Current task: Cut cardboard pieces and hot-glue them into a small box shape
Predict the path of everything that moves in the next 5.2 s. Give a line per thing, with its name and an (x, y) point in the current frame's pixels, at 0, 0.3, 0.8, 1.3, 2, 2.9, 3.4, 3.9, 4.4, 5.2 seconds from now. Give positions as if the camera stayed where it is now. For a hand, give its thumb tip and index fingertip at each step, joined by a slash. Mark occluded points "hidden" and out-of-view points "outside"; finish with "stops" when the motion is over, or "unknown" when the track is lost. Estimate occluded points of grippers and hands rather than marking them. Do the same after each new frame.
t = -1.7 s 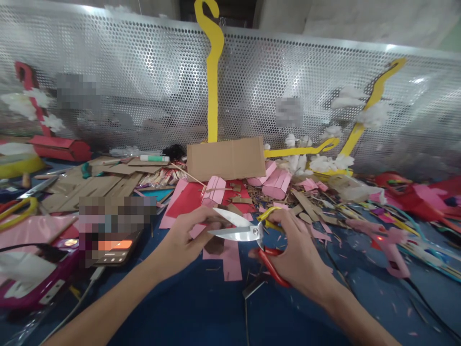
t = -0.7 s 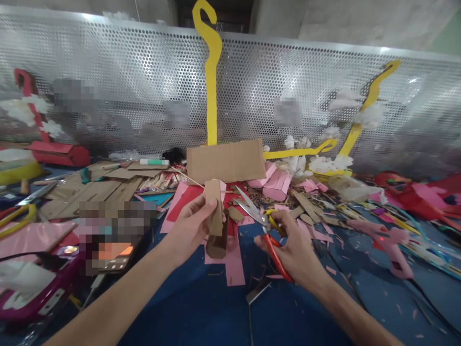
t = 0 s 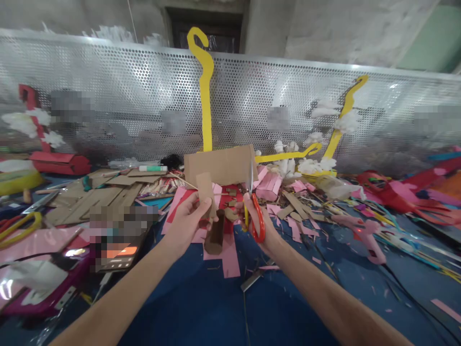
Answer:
red and yellow handled scissors: (253, 199) (238, 218) (229, 223) (228, 227) (223, 233) (223, 231) (221, 233) (221, 233) (223, 233) (219, 238)
left hand: (214, 200)/(212, 199) (213, 200)/(210, 201) (209, 197)/(208, 205) (210, 197)/(208, 206) (209, 197)/(208, 206) (210, 199)/(209, 207) (209, 200)/(207, 209) (210, 199)/(208, 208) (215, 202)/(214, 216) (212, 202)/(210, 221)
right hand: (245, 195)/(239, 211) (232, 218)/(225, 230) (224, 233)/(216, 239) (222, 233)/(220, 248) (215, 244)/(215, 252) (219, 243)/(210, 250) (216, 243)/(211, 251) (216, 245)/(211, 252) (214, 251)/(211, 250) (216, 252)/(208, 251)

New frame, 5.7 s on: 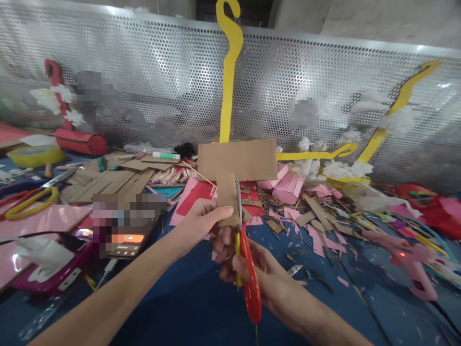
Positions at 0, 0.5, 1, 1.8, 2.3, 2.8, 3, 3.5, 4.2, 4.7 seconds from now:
red and yellow handled scissors: (242, 238) (239, 240) (239, 241) (241, 240) (243, 238) (243, 236) (242, 236) (274, 202) (293, 219) (293, 219)
flat rectangular cardboard piece: (227, 198) (228, 199) (224, 202) (227, 207) (229, 214) (229, 214) (229, 214) (209, 185) (254, 215) (276, 212)
small open cardboard box: (222, 244) (222, 244) (222, 244) (222, 244) (222, 244) (222, 244) (222, 244) (222, 244) (222, 244) (229, 207)
left hand: (235, 209)/(232, 235) (234, 210)/(230, 235) (228, 197)/(220, 224) (232, 201)/(223, 228) (233, 206)/(222, 236) (234, 207)/(223, 232) (235, 207)/(224, 233) (216, 189)/(213, 201) (245, 223)/(231, 227) (227, 219)/(231, 215)
right hand: (235, 256)/(225, 247) (236, 263)/(223, 250) (233, 266)/(223, 245) (233, 255)/(223, 249) (235, 256)/(223, 244) (234, 257)/(222, 247) (234, 257)/(223, 249) (269, 216)/(271, 219) (255, 222)/(249, 224) (274, 217)/(270, 213)

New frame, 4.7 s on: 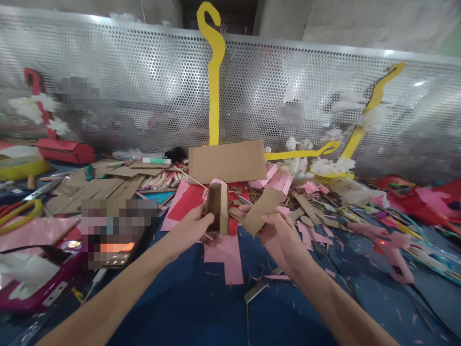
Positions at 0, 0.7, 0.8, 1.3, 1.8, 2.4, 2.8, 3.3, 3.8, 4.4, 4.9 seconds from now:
flat rectangular cardboard piece: (262, 210) (244, 219) (244, 219) (262, 207) (246, 227) (227, 268) (228, 265) (241, 237) (242, 233) (244, 232) (245, 229)
small open cardboard box: (218, 209) (215, 210) (216, 210) (209, 190) (221, 215) (230, 222) (228, 217) (227, 221) (229, 226) stops
left hand: (218, 220)/(222, 216) (211, 191)/(227, 199) (212, 193)/(227, 199) (210, 196)/(212, 181) (218, 199)/(230, 198) (227, 209)/(235, 205) (226, 207)/(233, 207) (230, 210)/(230, 205) (236, 218)/(237, 208) (235, 217)/(236, 210) (238, 225)/(239, 208)
right hand: (260, 216)/(257, 212) (251, 217)/(249, 215) (250, 218)/(249, 217) (267, 207)/(269, 208) (252, 217)/(252, 223) (235, 249)/(226, 222) (231, 244)/(229, 253) (245, 219)/(242, 229) (247, 216)/(249, 227) (250, 216)/(250, 224) (245, 219)/(243, 223)

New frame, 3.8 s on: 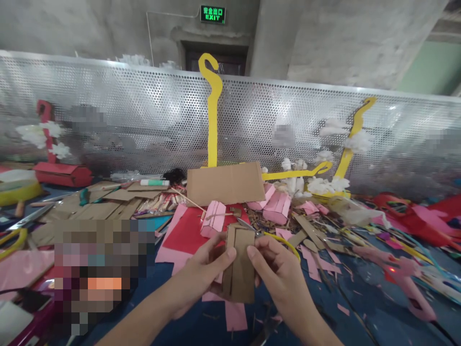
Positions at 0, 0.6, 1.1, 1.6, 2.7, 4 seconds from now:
flat rectangular cardboard piece: (243, 265) (247, 262) (248, 260) (269, 258) (252, 265) (253, 260)
right hand: (248, 246)/(251, 258) (251, 244)/(252, 254) (246, 249)/(244, 253) (263, 239)/(263, 244) (252, 243)/(260, 259) (252, 240)/(255, 253)

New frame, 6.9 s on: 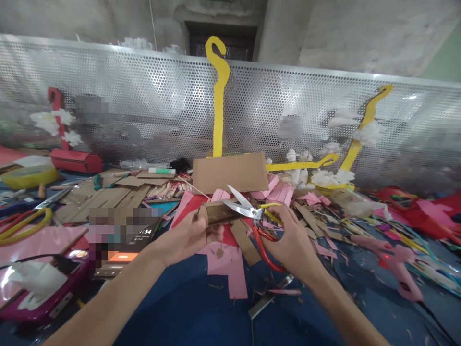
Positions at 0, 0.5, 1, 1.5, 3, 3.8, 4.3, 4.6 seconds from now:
left hand: (211, 219)/(225, 211) (216, 208)/(217, 204) (216, 211)/(218, 205) (216, 212)/(219, 203) (218, 217)/(221, 205) (223, 224)/(226, 210) (221, 219)/(224, 204) (221, 224)/(224, 205)
right hand: (257, 230)/(265, 213) (260, 230)/(266, 213) (260, 235)/(263, 216) (260, 237)/(262, 223) (256, 232)/(264, 224) (260, 231)/(267, 224) (251, 236)/(265, 220) (259, 233)/(267, 223)

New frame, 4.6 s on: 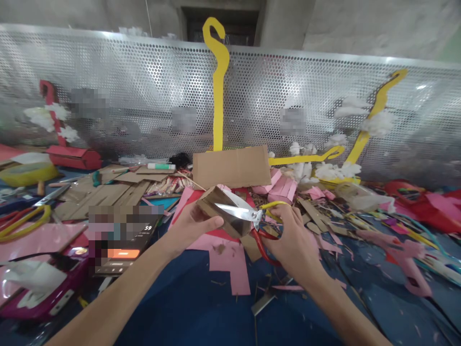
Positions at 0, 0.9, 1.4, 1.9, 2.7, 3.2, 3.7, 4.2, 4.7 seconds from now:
left hand: (223, 220)/(226, 200) (222, 220)/(225, 201) (223, 219)/(224, 202) (226, 223)/(226, 206) (224, 223)/(226, 209) (224, 225)/(226, 207) (228, 229)/(231, 214) (227, 230)/(234, 220) (221, 229)/(227, 214)
right hand: (262, 229)/(270, 219) (263, 227)/(268, 221) (258, 226)/(267, 215) (259, 229)/(259, 213) (265, 230)/(260, 219) (266, 228)/(262, 221) (261, 227)/(264, 215) (262, 227)/(261, 216) (262, 235)/(258, 219)

